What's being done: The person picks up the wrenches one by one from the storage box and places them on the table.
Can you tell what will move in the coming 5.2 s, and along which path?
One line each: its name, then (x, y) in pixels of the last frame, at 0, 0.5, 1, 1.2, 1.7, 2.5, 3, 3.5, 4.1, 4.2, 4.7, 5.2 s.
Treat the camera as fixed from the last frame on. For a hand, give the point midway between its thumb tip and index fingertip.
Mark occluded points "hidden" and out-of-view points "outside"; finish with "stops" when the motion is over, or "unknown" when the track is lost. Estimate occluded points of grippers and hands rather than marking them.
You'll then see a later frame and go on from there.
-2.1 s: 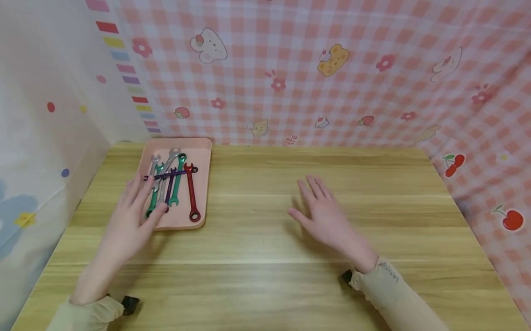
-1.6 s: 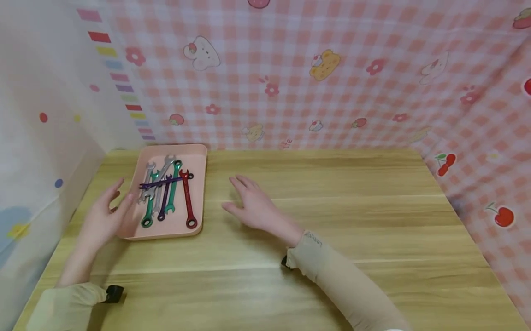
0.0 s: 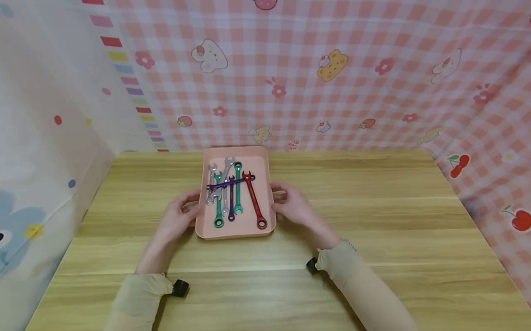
pink tray: (236, 191) (264, 195) (281, 198) stops
red wrench: (254, 200) (281, 204) (297, 207) (297, 207) (297, 207) (297, 207) (296, 207) (294, 205) (291, 194) (294, 191) (328, 187) (327, 199)
purple wrench: (231, 183) (258, 185) (273, 187) (273, 187) (268, 191) stops
green wrench: (238, 188) (264, 191) (279, 192) stops
silver open-end wrench: (223, 176) (250, 179) (264, 180) (263, 180) (259, 179) stops
left hand: (205, 196) (230, 197) (246, 200) stops
right hand: (269, 193) (295, 198) (311, 202) (312, 202) (311, 201) (285, 170) (282, 177) (280, 178) (284, 164) (288, 160) (322, 157) (323, 169)

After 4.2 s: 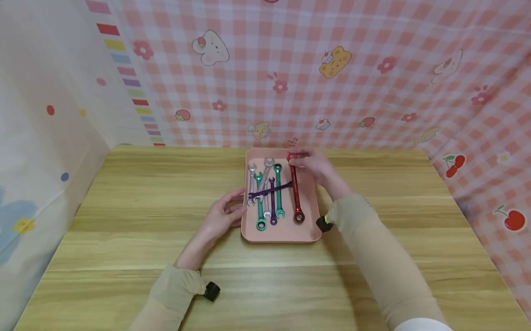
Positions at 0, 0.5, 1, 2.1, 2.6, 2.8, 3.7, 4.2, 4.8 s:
red wrench: (295, 188) (332, 185) (331, 197) (325, 201) (324, 199) (323, 191) stops
right hand: (287, 157) (322, 155) (323, 167) (314, 177) (315, 176) (313, 171) (270, 169) (261, 183) (260, 186)

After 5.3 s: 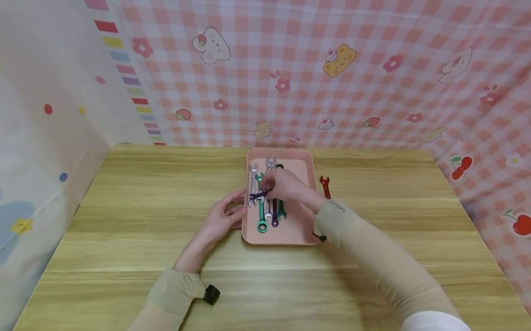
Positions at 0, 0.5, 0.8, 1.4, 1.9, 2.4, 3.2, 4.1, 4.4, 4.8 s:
purple wrench: (265, 193) (265, 192) (264, 192) (267, 186) (279, 179) (295, 175) (341, 185) (346, 203) stops
right hand: (262, 191) (262, 194) (261, 193) (261, 186) (267, 168) (287, 156) (333, 163) (335, 184) stops

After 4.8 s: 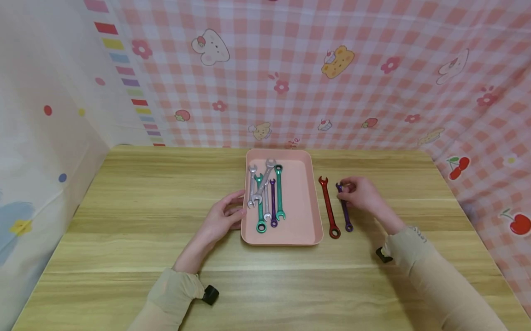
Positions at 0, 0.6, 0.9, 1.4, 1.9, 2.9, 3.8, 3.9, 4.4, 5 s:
right hand: (334, 188) (332, 180) (320, 170) (291, 160) (275, 158) (273, 167) (274, 167) (275, 165) (273, 164) (276, 159)

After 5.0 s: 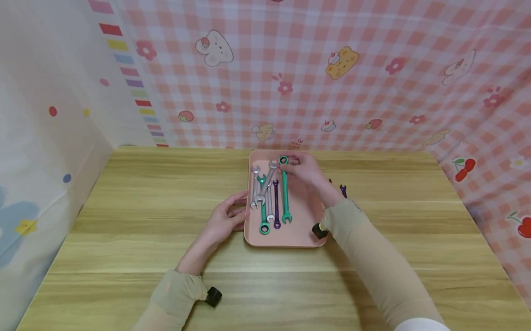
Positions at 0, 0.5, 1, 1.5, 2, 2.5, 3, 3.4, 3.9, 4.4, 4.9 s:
green wrench: (285, 190) (289, 181) (312, 182) (342, 191) (361, 206) (361, 211) (359, 212) (359, 212) (365, 204) stops
right hand: (279, 160) (286, 150) (308, 150) (336, 160) (350, 175) (350, 182) (349, 182) (349, 182) (349, 176) (329, 162) (301, 156)

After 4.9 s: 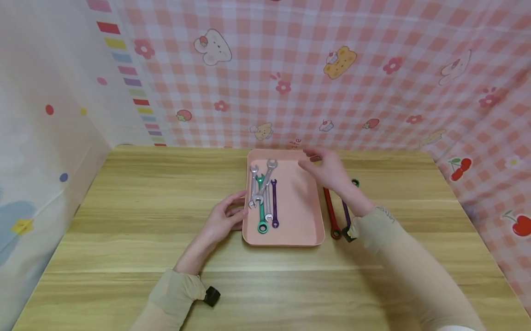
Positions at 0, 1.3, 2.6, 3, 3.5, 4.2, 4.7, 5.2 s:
silver open-end wrench: (265, 181) (267, 181) (270, 184) (269, 182) (272, 177) (280, 171) (306, 173) (348, 187)
right hand: (299, 156) (266, 162) (259, 170) (257, 169) (260, 163) (272, 157) (298, 156) (338, 169)

